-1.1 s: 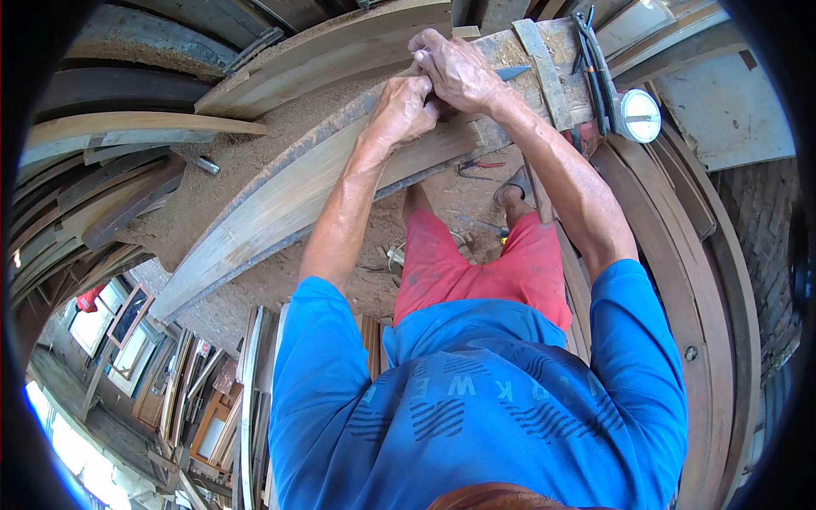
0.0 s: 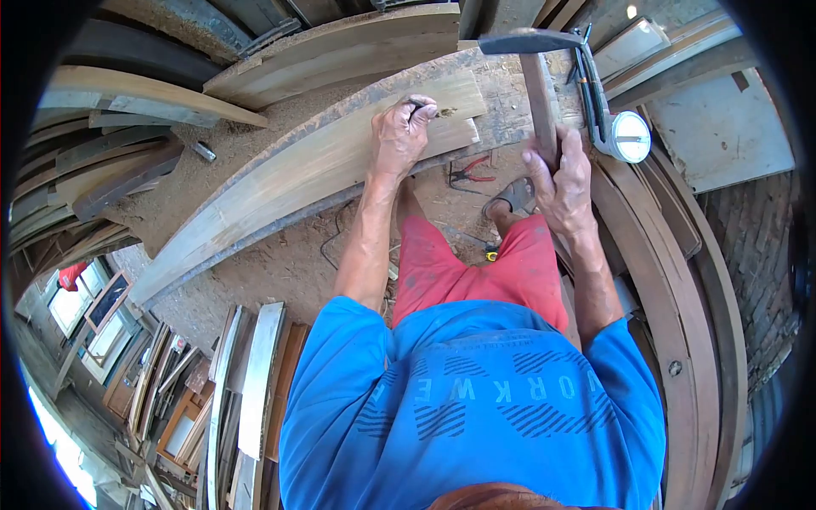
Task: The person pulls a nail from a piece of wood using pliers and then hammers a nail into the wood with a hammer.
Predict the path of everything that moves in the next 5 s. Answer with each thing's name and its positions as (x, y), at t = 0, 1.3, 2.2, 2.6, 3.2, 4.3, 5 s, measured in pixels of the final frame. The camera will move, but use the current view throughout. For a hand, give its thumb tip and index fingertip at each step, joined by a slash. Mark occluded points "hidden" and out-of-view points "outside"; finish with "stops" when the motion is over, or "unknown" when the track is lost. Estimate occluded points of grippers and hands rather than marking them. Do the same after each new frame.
hammer with wooden handle: (539, 99) (486, 85) (501, 131) (501, 131) (501, 131) (501, 131) (513, 106)
dark metal nail: (413, 112) (434, 88) (437, 90) hidden hidden hidden (424, 112)
left hand: (432, 105)/(431, 105) (441, 101)/(437, 99) (440, 105)/(420, 78) (431, 114)/(403, 91) (431, 111)/(409, 88) (419, 105)/(395, 87) (436, 111)/(434, 105)
right hand: (529, 151)/(539, 129) (524, 114)/(505, 72) (441, 44)/(438, 20) (385, 73)/(373, 58) (373, 89)/(356, 75) (355, 86)/(350, 75) (528, 138)/(528, 94)

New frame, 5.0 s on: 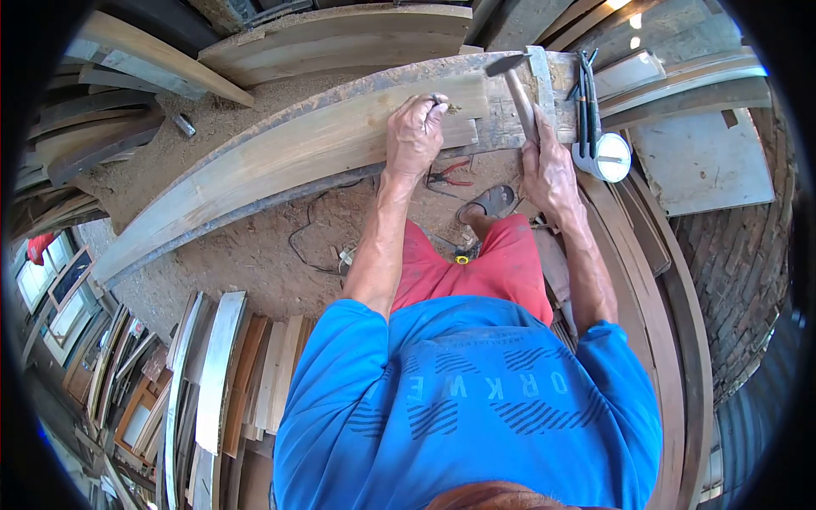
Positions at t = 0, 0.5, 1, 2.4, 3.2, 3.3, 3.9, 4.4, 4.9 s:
hammer with wooden handle: (524, 112) (480, 98) (495, 92) (524, 118) stops
left hand: (444, 107)/(442, 101) (442, 106)/(440, 102) (440, 110)/(440, 103) (420, 122)/(420, 80) (442, 86)/(435, 77) (436, 88)/(434, 77) (430, 91)/(435, 78) (433, 90)/(434, 79) (422, 89)/(422, 78)
right hand: (528, 145)/(534, 104) (513, 126)/(490, 76) (530, 126)/(511, 80) (504, 118)/(517, 105) stops

